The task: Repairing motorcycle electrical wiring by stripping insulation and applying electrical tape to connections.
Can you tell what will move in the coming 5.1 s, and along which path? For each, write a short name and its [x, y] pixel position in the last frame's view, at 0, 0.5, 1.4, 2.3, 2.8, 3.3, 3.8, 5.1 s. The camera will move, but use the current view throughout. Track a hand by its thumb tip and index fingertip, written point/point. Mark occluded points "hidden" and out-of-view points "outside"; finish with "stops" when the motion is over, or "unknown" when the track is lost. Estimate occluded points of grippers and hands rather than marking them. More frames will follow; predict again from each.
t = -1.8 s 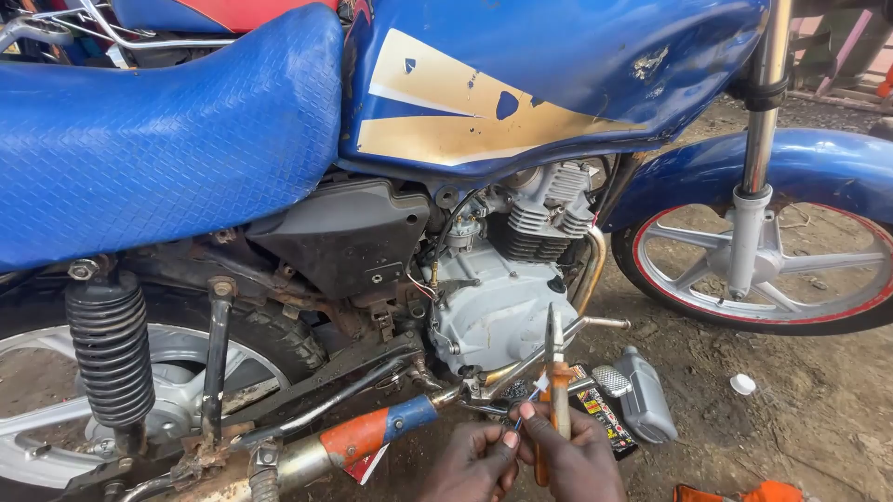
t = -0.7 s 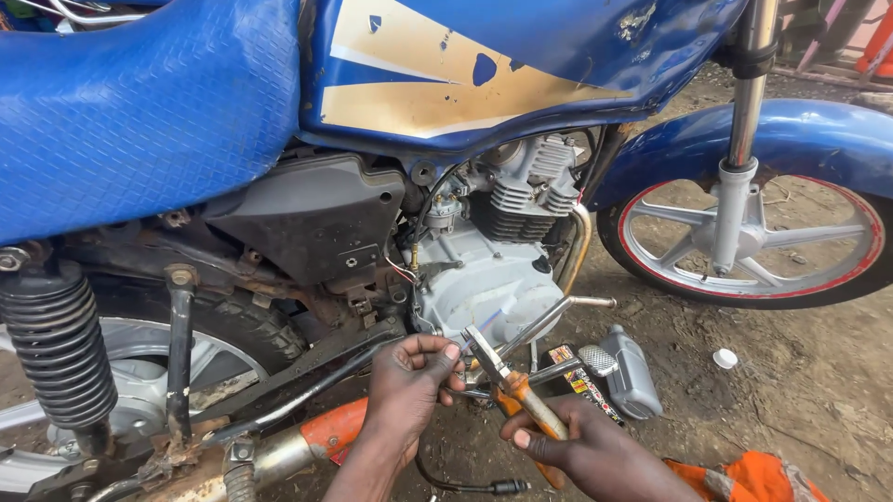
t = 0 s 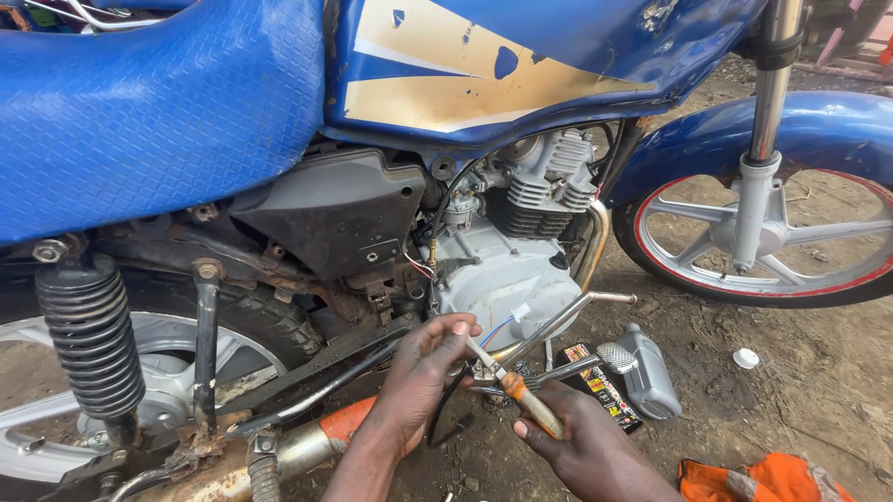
orange-handled pliers: [516, 389] [515, 411] [519, 412] [515, 427] [495, 479] [506, 445] [490, 434] [481, 415]
black electrical cable with plug end: [444, 397] [463, 391] [439, 421] [417, 431] [444, 407] [465, 377] [457, 371] [459, 358]
left hand: [467, 328]/[478, 323] [451, 345]/[454, 349] [457, 338]/[464, 339] [465, 338]/[463, 346] [444, 339]/[446, 340] [420, 332]/[421, 334] [424, 332]/[425, 335] [485, 383]/[493, 385]
right hand: [512, 425]/[544, 434] [523, 453]/[521, 451] [528, 451]/[546, 454] [511, 462]/[542, 470] outside/[520, 494] [519, 473]/outside [504, 458]/[479, 479] [507, 434]/[483, 460]

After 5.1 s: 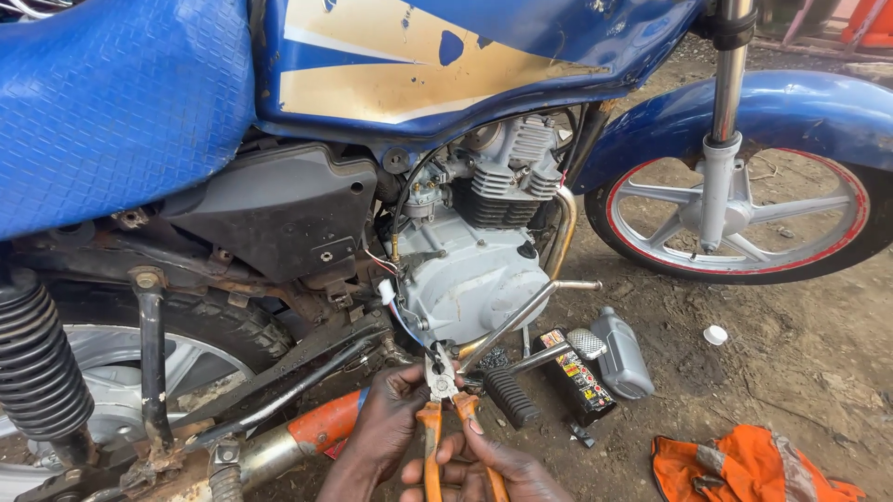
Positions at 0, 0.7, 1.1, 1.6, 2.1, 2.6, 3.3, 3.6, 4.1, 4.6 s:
orange-handled pliers: [446, 411] [454, 420] [445, 417] [453, 412] [453, 404] [460, 396] [483, 378] [487, 387] stops
black electrical cable with plug end: [424, 354] [435, 356] [423, 359] [430, 357] [430, 356] [440, 354] [442, 355] [449, 359] [449, 358] [441, 435]
left hand: [451, 379]/[460, 380] [440, 395]/[463, 397] [438, 389]/[449, 393] [443, 377]/[449, 405] [436, 372]/[450, 376] [432, 347]/[437, 372] [442, 356]/[448, 368] [451, 348]/[450, 371] [452, 341]/[458, 365] [448, 355]/[457, 367]
right hand: [473, 429]/[448, 458] [458, 424]/[433, 427] [455, 425]/[452, 469] [468, 412]/[470, 460] [470, 411]/[476, 453] [451, 435]/[458, 430] [479, 413]/[493, 421] [467, 418]/[478, 423] [478, 421]/[475, 435] [482, 417]/[496, 412]

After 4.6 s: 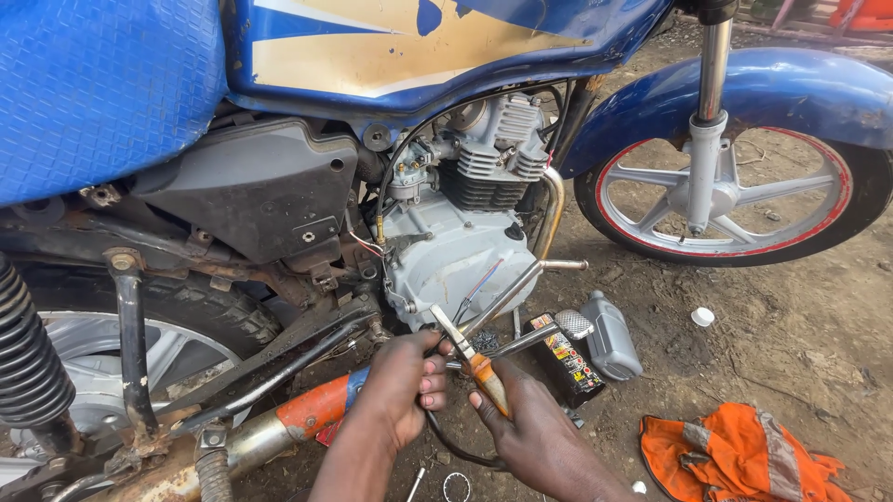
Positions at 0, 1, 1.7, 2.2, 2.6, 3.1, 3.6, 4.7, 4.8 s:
orange-handled pliers: [480, 368] [482, 372] [483, 368] [482, 372] [482, 380] [482, 374] [506, 359] [484, 389] [481, 386]
black electrical cable with plug end: [428, 416] [423, 426] [427, 422] [451, 441] [450, 424] [446, 422] [439, 436] [431, 399] [430, 402]
left hand: [435, 337]/[445, 348] [443, 342]/[447, 347] [448, 341]/[452, 347] [452, 355]/[443, 331] [449, 341]/[453, 371] [443, 345]/[449, 372] [441, 346]/[470, 343] [343, 335]/[339, 334] [339, 338]/[331, 339]
right hand: [470, 396]/[483, 391] [474, 393]/[481, 396] [470, 389]/[478, 397] [490, 402]/[495, 385] [466, 403]/[471, 420] [470, 401]/[489, 430] [494, 383]/[495, 401] [462, 437]/[457, 403] [466, 441]/[454, 399]

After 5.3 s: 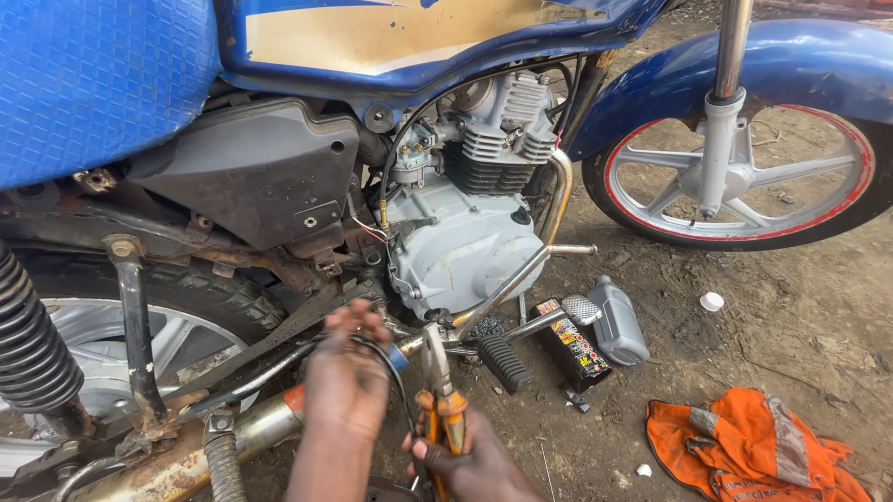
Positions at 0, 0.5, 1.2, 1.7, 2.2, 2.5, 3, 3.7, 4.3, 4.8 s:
orange-handled pliers: [445, 404] [484, 364] [502, 381] [476, 387] [478, 382] [482, 378] [488, 379] [502, 384] [500, 378] [569, 334]
black electrical cable with plug end: [399, 386] [401, 356] [435, 345] [430, 343] [422, 340] [421, 340] [427, 338] [432, 350] [434, 349] [469, 418]
left hand: [356, 317]/[340, 318] [367, 322]/[381, 308] [442, 335]/[445, 338] [435, 334]/[440, 328] [429, 333]/[435, 332] [426, 334]/[436, 332] [431, 336]/[437, 333] [442, 346]/[433, 373] [441, 338]/[431, 369] [473, 355]/[487, 344]
right hand: [415, 445]/[418, 407] [437, 414]/[450, 372] [504, 402]/[513, 398] [461, 419]/[446, 365] [470, 411]/[469, 380] [477, 406]/[481, 382] [481, 406]/[495, 392] [535, 411]/[523, 386] [534, 410]/[521, 375] [552, 350]/[567, 365]

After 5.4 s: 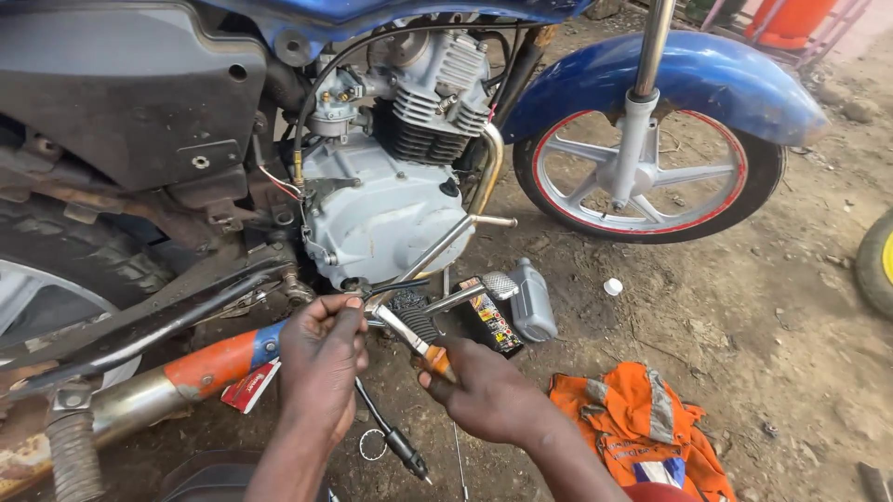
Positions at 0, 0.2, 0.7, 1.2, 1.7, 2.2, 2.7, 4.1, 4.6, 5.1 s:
orange-handled pliers: [434, 357] [425, 351] [420, 352] [419, 351] [408, 360] [461, 308] [501, 337] [445, 357] [438, 352] [436, 357]
black electrical cable with plug end: [363, 392] [365, 390] [363, 369] [360, 367] [359, 295] [380, 335] [403, 378] [373, 348] stops
left hand: [364, 309]/[360, 302] [357, 306]/[353, 302] [366, 309]/[361, 300] [365, 308]/[359, 299] [355, 307]/[356, 325] [446, 376]/[453, 391] [405, 342]/[432, 334] [393, 325]/[408, 353] [406, 324]/[404, 356] [398, 334]/[401, 366]
right hand: [422, 377]/[429, 370] [410, 368]/[414, 343] [401, 372]/[414, 367] [400, 371]/[403, 364] [385, 372]/[410, 341] [448, 311]/[479, 322] [485, 365]/[490, 366] [419, 367]/[442, 380] [410, 363]/[441, 395] [415, 372]/[437, 374]

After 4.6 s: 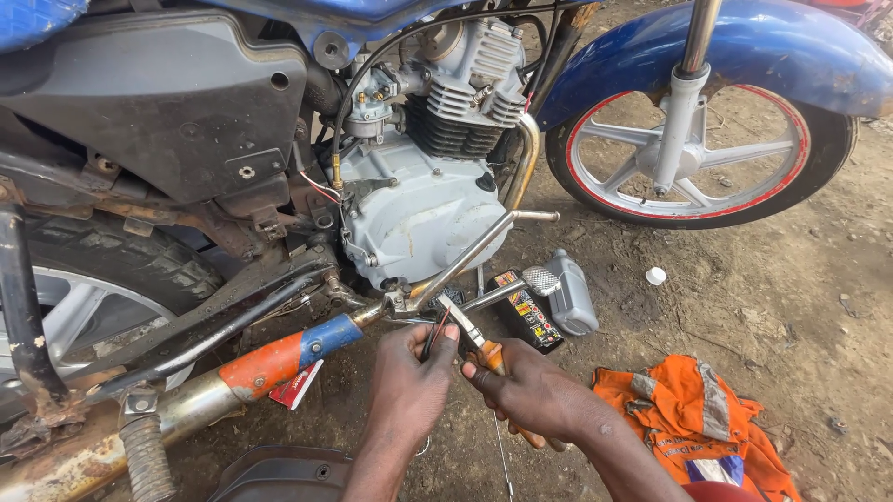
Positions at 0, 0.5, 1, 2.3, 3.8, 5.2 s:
orange-handled pliers: [490, 354] [486, 358] [492, 357] [510, 365] [498, 331] [491, 352]
black electrical cable with plug end: [427, 350] [431, 350] [433, 355] [450, 368] [434, 353] [428, 338]
left hand: [456, 326]/[456, 359] [449, 337]/[453, 369] [453, 337]/[466, 361] [470, 339]/[480, 363] [452, 341]/[450, 338] [434, 330]/[438, 332]
right hand: [461, 365]/[495, 398] [466, 374]/[487, 375] [474, 378]/[486, 375] [483, 396]/[501, 420] [477, 345]/[485, 331] [480, 370]/[489, 370]

